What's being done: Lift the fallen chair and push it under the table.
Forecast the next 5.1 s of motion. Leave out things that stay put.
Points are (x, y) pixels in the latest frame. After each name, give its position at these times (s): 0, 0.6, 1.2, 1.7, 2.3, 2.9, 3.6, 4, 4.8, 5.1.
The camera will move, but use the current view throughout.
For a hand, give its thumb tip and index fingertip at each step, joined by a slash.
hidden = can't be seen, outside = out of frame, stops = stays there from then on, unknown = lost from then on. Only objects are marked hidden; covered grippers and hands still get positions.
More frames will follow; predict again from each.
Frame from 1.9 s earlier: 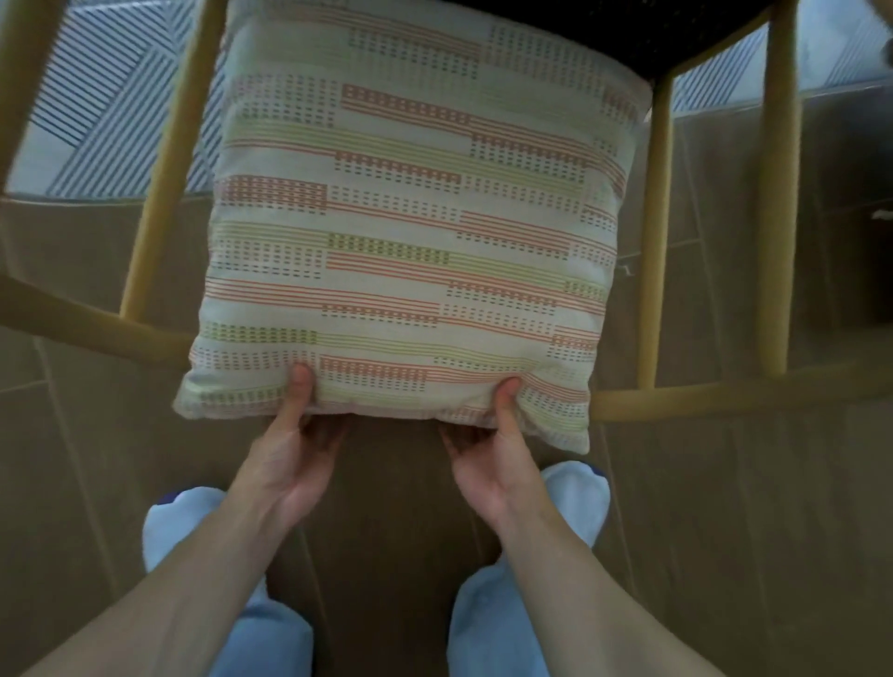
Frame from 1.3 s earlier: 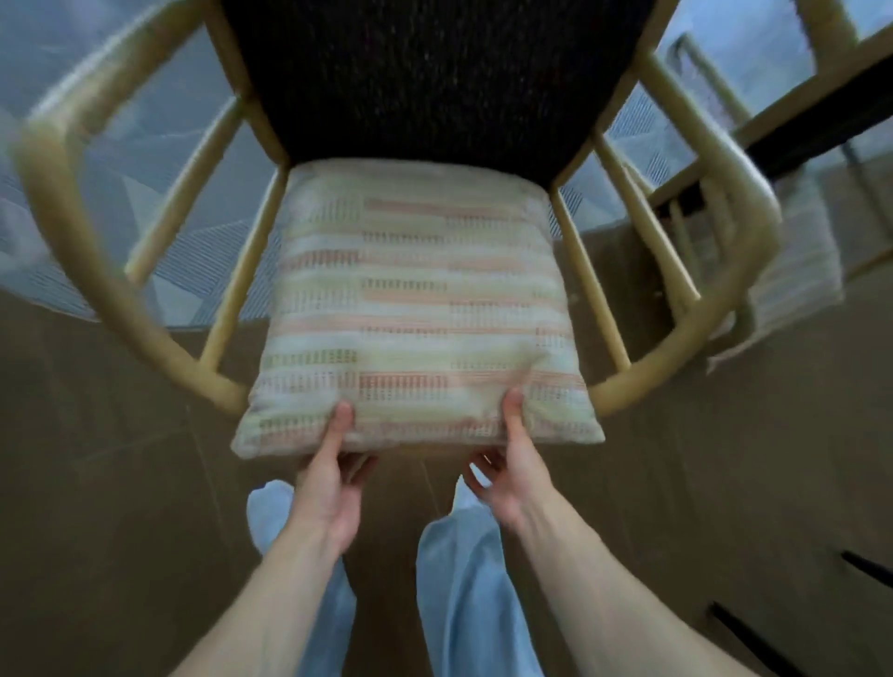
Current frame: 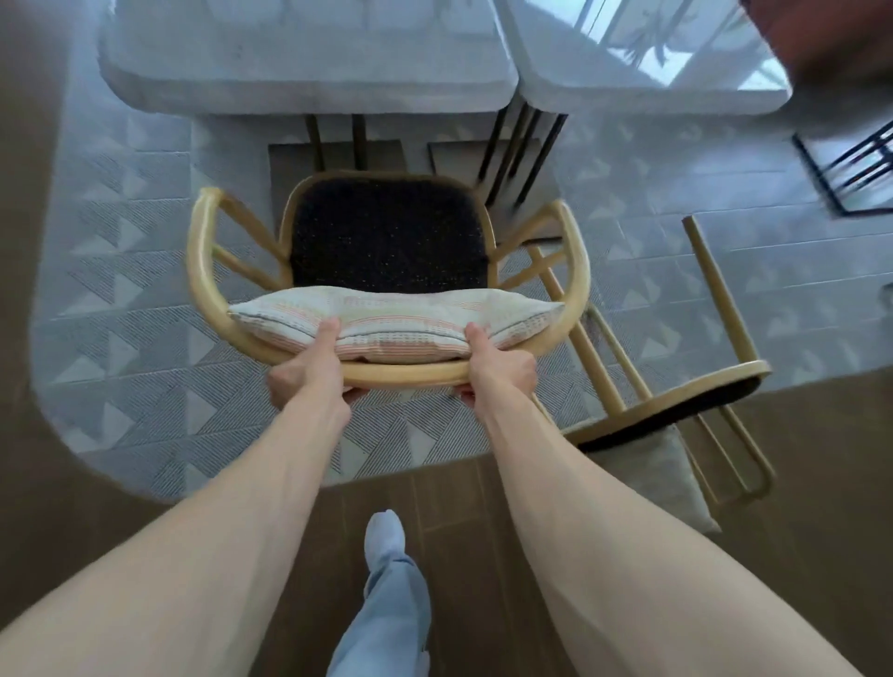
wooden armchair with black seat and striped cushion: (391, 290) (389, 265) (537, 298) stops
wooden armchair with black seat and striped cushion: (663, 419) (663, 419) (663, 419) (663, 419) (663, 419) (663, 419) (663, 419) (663, 419) (647, 464) (703, 462)
left hand: (338, 311)/(321, 349) (327, 290)/(322, 330) outside unknown
right hand: (472, 323)/(484, 357) (479, 289)/(492, 327) outside unknown

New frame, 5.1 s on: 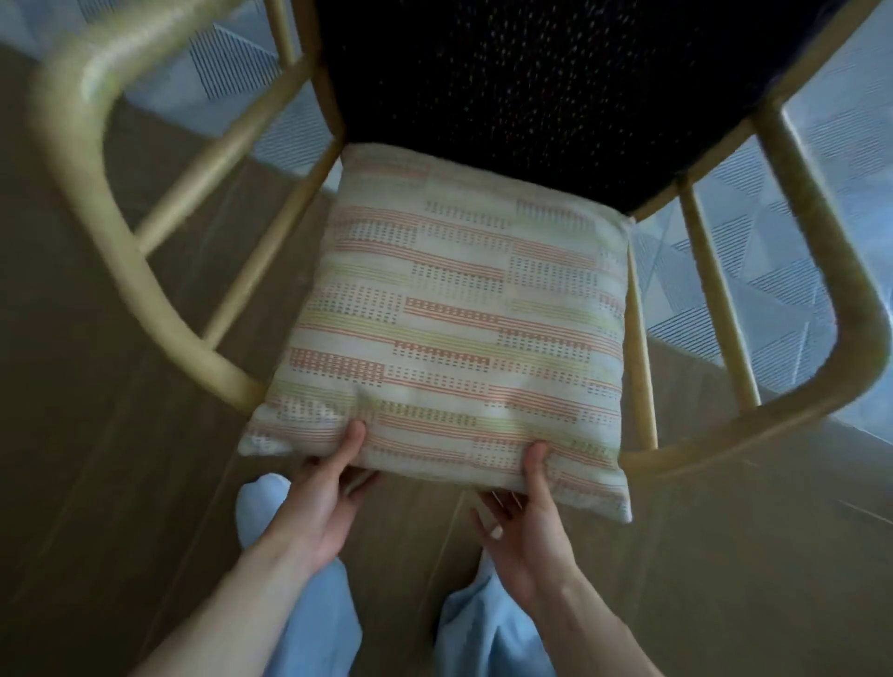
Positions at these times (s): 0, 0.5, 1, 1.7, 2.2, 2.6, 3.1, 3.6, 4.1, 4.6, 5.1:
wooden armchair with black seat and striped cushion: (488, 181) outside hidden hidden hidden hidden hidden hidden hidden hidden hidden
left hand: (360, 431)/(364, 413) (358, 431)/(304, 425) unknown
right hand: (529, 446)/(502, 451) (786, 465)/(666, 559) unknown

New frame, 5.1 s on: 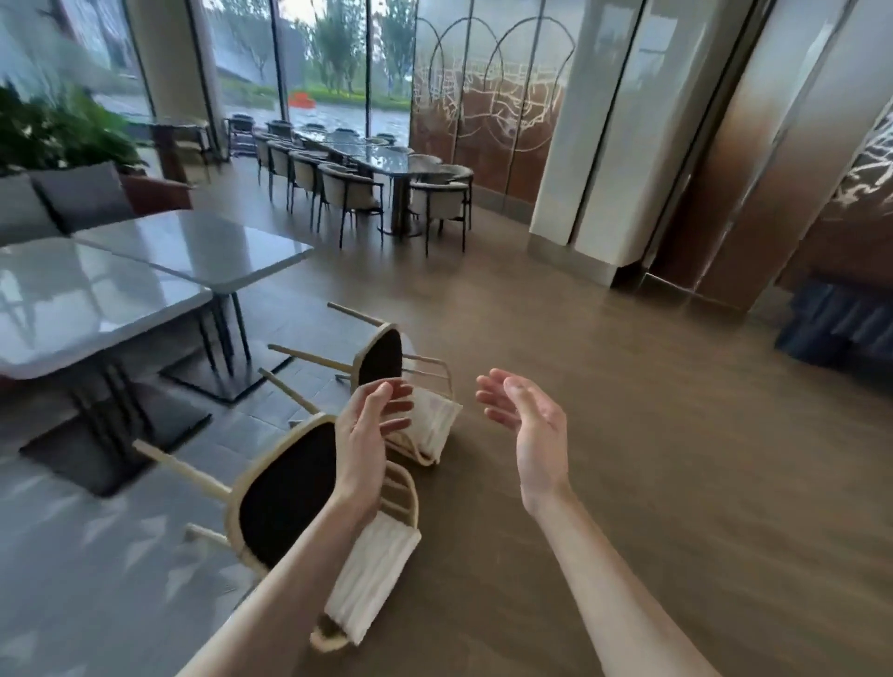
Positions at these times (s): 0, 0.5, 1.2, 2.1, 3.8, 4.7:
wooden armchair with black seat and striped cushion: (314, 516) (314, 516) (314, 516) (314, 516) (309, 415) hidden
left hand: (381, 388)/(404, 385) (328, 346)/(335, 344) (321, 479)/(324, 491) (365, 588)/(379, 608) (330, 451)/(330, 476) unknown
right hand: (509, 386)/(486, 378) (410, 318)/(400, 320) (354, 421)/(350, 424) (379, 554)/(394, 577) (363, 418)/(375, 424) unknown

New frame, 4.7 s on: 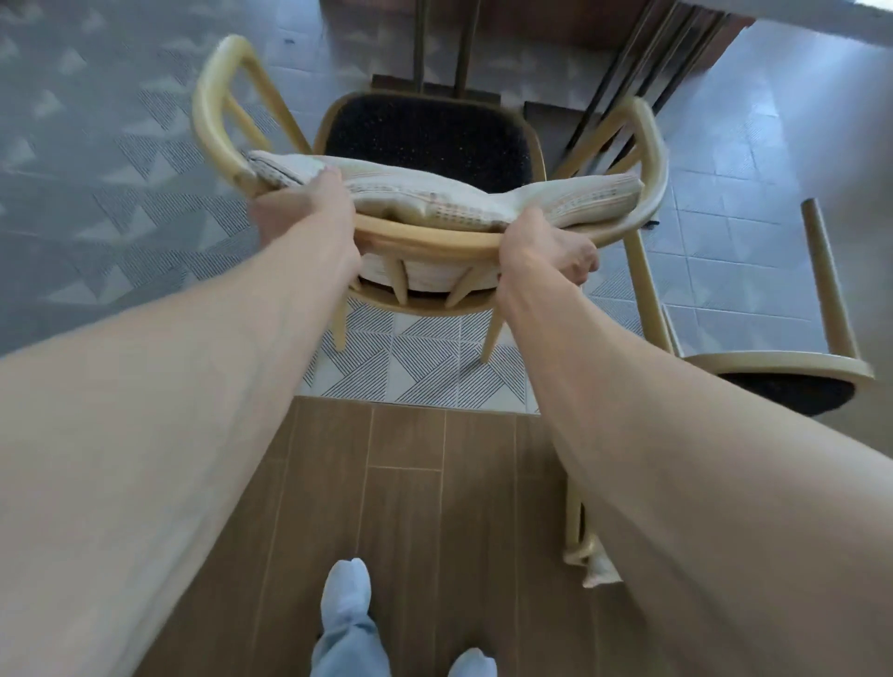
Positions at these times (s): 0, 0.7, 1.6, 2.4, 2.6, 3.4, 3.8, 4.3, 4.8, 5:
wooden armchair with black seat and striped cushion: hidden (426, 186) (411, 207) stops
wooden armchair with black seat and striped cushion: (760, 398) (760, 398) (760, 398) (760, 398) (645, 441) (676, 442) (786, 438) (886, 381) (875, 296) (885, 256)

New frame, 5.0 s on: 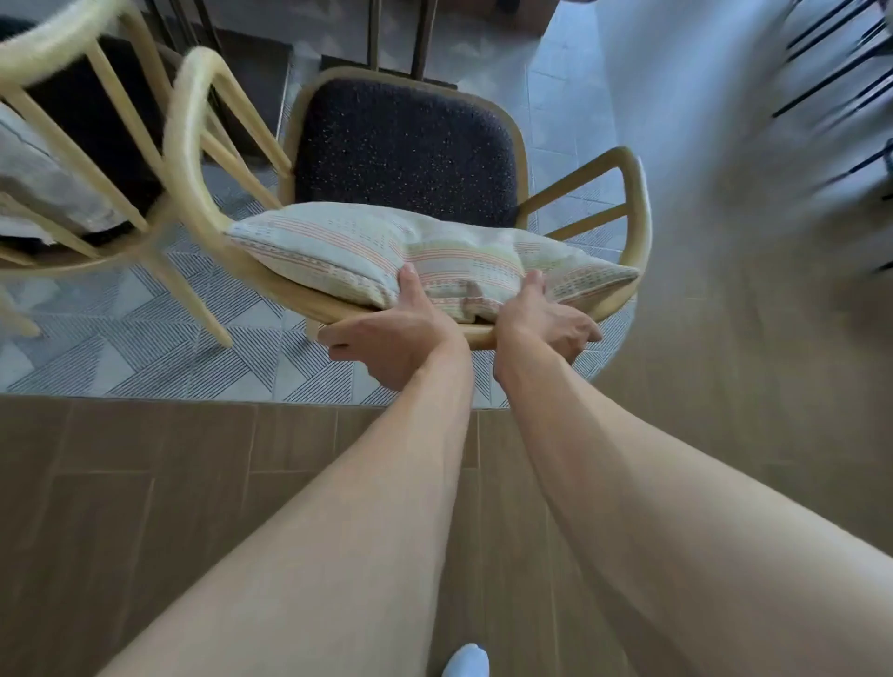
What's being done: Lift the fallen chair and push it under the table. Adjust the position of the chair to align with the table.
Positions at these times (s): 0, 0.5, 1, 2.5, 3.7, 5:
wooden armchair with black seat and striped cushion: (412, 221) (421, 145) (428, 140) hidden (423, 139) (403, 154)
left hand: (402, 255)/(339, 316) (403, 150)/(346, 198) (400, 146)/(347, 191) unknown
right hand: (539, 263)/(563, 316) (543, 166)/(564, 217) (542, 161)/(563, 211) unknown

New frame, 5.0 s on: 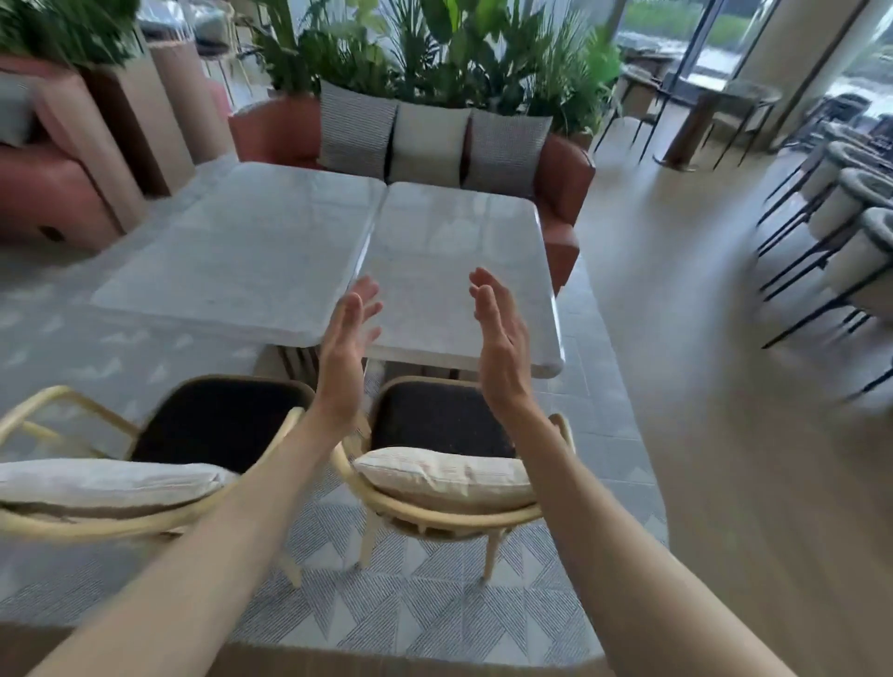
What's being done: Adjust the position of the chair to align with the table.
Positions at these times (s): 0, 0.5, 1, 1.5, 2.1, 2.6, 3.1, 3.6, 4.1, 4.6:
wooden armchair with black seat and striped cushion: (167, 468) (167, 468) (167, 468) (199, 471) (207, 450) (225, 429) (221, 433) (217, 428) (229, 430) (226, 434)
left hand: (355, 297)/(376, 279) (1, 332)/(37, 297) outside (4, 540)/(43, 492) (12, 487)/(29, 480) (56, 459)/(69, 451) (50, 458)/(55, 460) (28, 474)/(57, 452) (40, 481)/(75, 450) (47, 469)/(73, 454)
right hand: (480, 291)/(472, 272) (242, 289)/(258, 269) (12, 423)/(59, 398) (95, 539)/(113, 526) (115, 512)/(114, 517) (151, 480)/(153, 479) (148, 484)/(150, 486) (133, 471)/(141, 467) (152, 478)/(161, 480) (142, 487)/(163, 483)

